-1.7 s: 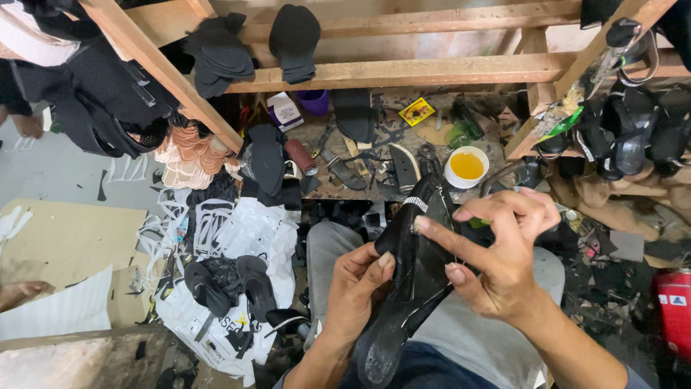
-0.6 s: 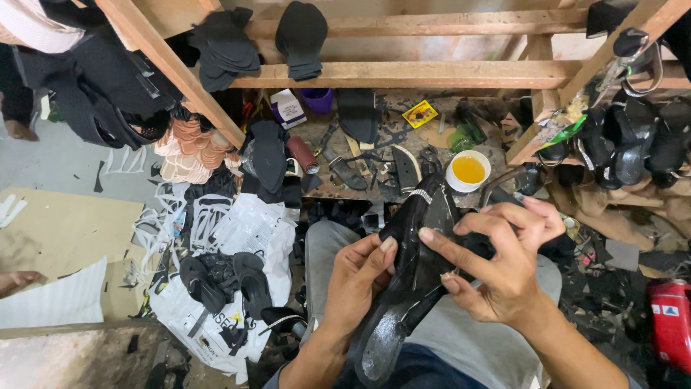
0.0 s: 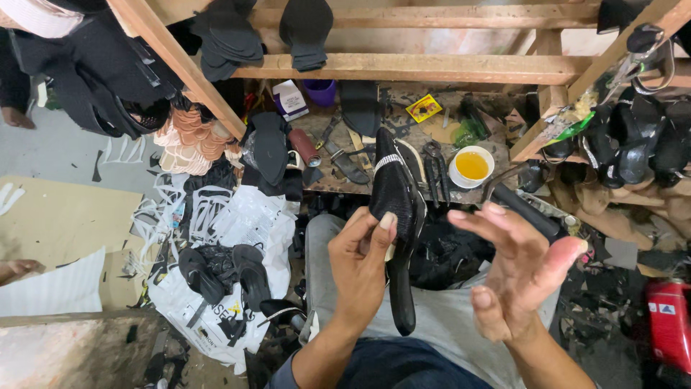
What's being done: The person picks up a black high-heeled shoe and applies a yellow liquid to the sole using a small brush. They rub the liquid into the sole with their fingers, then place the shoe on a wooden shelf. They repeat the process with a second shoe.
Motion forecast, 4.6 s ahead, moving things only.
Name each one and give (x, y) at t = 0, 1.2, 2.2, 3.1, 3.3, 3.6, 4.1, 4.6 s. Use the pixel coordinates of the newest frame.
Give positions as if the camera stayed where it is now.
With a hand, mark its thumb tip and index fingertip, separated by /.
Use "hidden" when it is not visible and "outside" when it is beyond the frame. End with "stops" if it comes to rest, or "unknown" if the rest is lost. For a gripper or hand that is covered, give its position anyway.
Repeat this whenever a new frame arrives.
black shoe with rhinestone band: (399, 225) (408, 242) (402, 246) (373, 256) (378, 261) (402, 265) (400, 275) (398, 278)
left hand: (391, 220)/(396, 234) (401, 228)/(405, 244) (374, 220)/(383, 235) (349, 229)/(358, 241) (351, 228)/(363, 232) (381, 231)/(391, 238) (381, 238)/(390, 249) (379, 238)/(388, 251)
right hand: (474, 282)/(579, 234) (468, 299)/(544, 267) (531, 199)/(590, 161) (464, 174)/(475, 171) (467, 172)/(471, 177) (472, 259)/(431, 210) (449, 271)/(426, 209) (435, 285)/(414, 231)

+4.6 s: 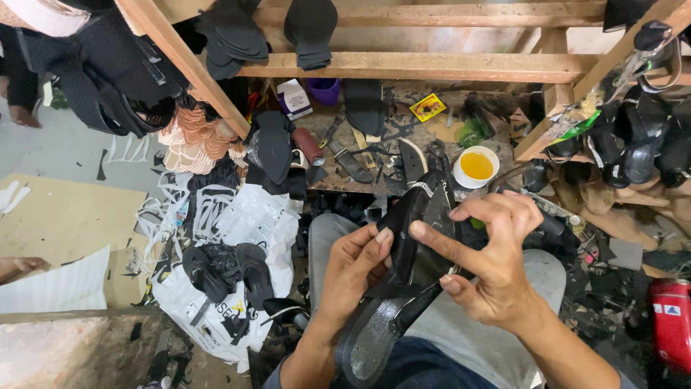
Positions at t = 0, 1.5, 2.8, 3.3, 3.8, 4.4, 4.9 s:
black shoe with rhinestone band: (404, 276) (401, 258) (414, 232) (403, 233) (399, 232) (404, 231) (398, 226)
left hand: (384, 235)/(394, 248) (374, 224)/(382, 237) (377, 205)/(388, 225) (372, 208)/(383, 230) (370, 207)/(383, 228) (371, 205)/(385, 226) (363, 202)/(375, 219)
right hand: (442, 281)/(420, 227) (413, 296)/(404, 255) (444, 286)/(420, 230) (423, 282)/(413, 234) (413, 284)/(409, 246) (414, 291)/(408, 255) (424, 288)/(411, 254)

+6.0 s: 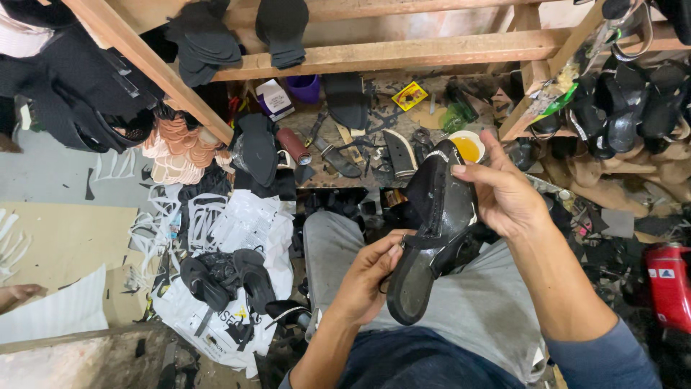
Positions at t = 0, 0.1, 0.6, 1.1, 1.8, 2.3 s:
black shoe with rhinestone band: (434, 227) (432, 229) (376, 210) (373, 199) (396, 170) (386, 171)
left hand: (398, 248)/(421, 233) (399, 248)/(415, 235) (361, 242)/(362, 225) (366, 227)/(363, 210) (389, 204)/(385, 189) (382, 207)/(378, 194)
right hand: (462, 172)/(482, 130) (459, 172)/(473, 128) (482, 142)/(489, 109) (471, 166)/(459, 153) (405, 230)/(393, 183) (392, 238)/(382, 194)

